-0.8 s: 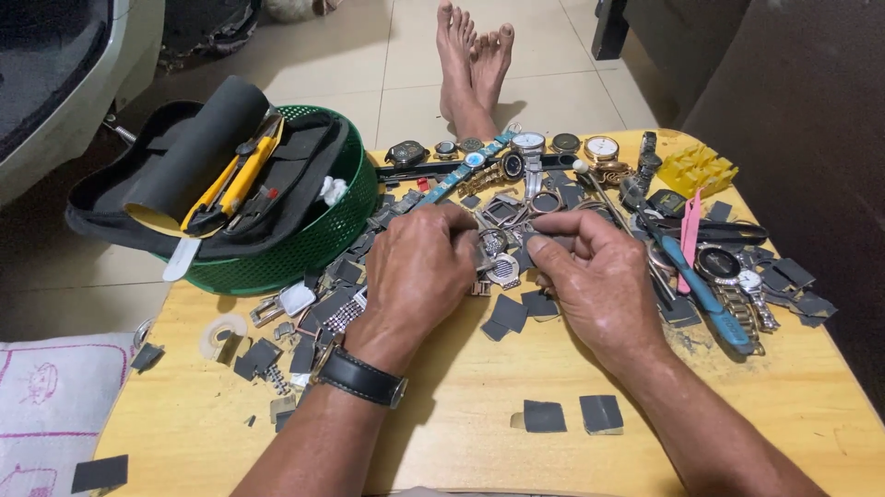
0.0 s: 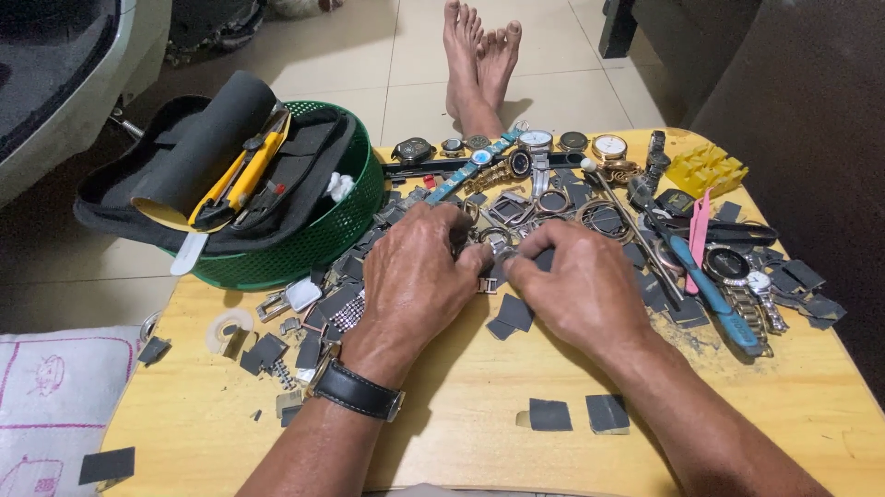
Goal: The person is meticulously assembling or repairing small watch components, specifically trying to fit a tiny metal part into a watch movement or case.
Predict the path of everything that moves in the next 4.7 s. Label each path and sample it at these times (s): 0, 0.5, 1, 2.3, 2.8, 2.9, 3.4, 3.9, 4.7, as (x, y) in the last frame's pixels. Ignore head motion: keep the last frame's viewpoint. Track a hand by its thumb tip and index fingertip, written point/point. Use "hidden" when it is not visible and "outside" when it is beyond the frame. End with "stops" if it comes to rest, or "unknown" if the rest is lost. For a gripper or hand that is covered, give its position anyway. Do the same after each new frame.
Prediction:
silver metal-band watch with gold bezel: (495, 244) (520, 204) (519, 231) (512, 248) (514, 254) (519, 245) (527, 267) (518, 257) (520, 261)
small dark sandpaper piece: (539, 258) hidden hidden (529, 251) (531, 250) hidden hidden hidden (524, 241)
left hand: (475, 250)/(465, 230) (519, 225)/(531, 229) (505, 235)/(532, 228) (497, 273)/(502, 196) (510, 266)/(502, 190) (519, 270)/(515, 199) (529, 279)/(522, 256) (508, 265)/(518, 269) (512, 265)/(525, 269)
right hand: (525, 273)/(527, 263) (537, 200)/(529, 200) (533, 228)/(534, 203) (535, 236)/(533, 212) (543, 226)/(544, 214) (522, 240)/(534, 222) (524, 235)/(545, 216) (516, 242)/(531, 211) (532, 238)/(539, 215)

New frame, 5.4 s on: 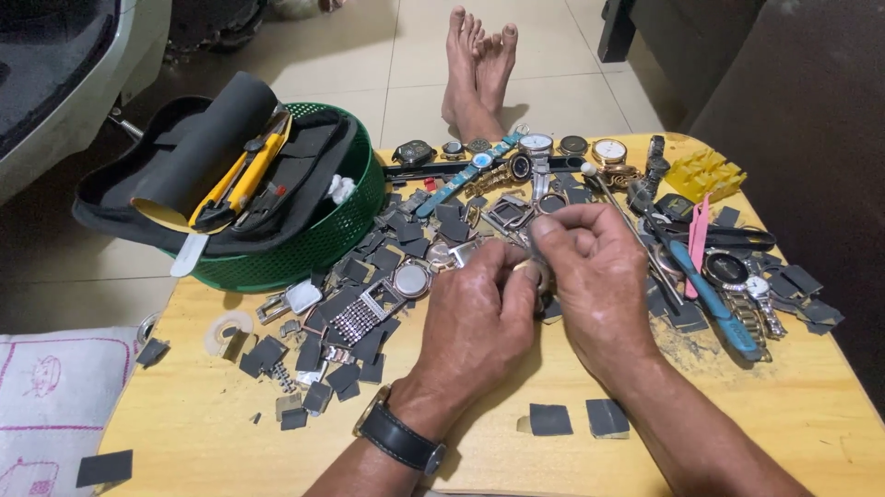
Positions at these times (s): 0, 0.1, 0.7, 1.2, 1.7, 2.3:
small dark sandpaper piece: (534, 235) (515, 251) (529, 238) (527, 241) (526, 244) hidden
right hand: (537, 228)/(553, 213) (522, 239)/(545, 211) (532, 233)/(553, 210) (520, 246)/(544, 214) (534, 236)/(547, 214) (527, 236)/(548, 211)

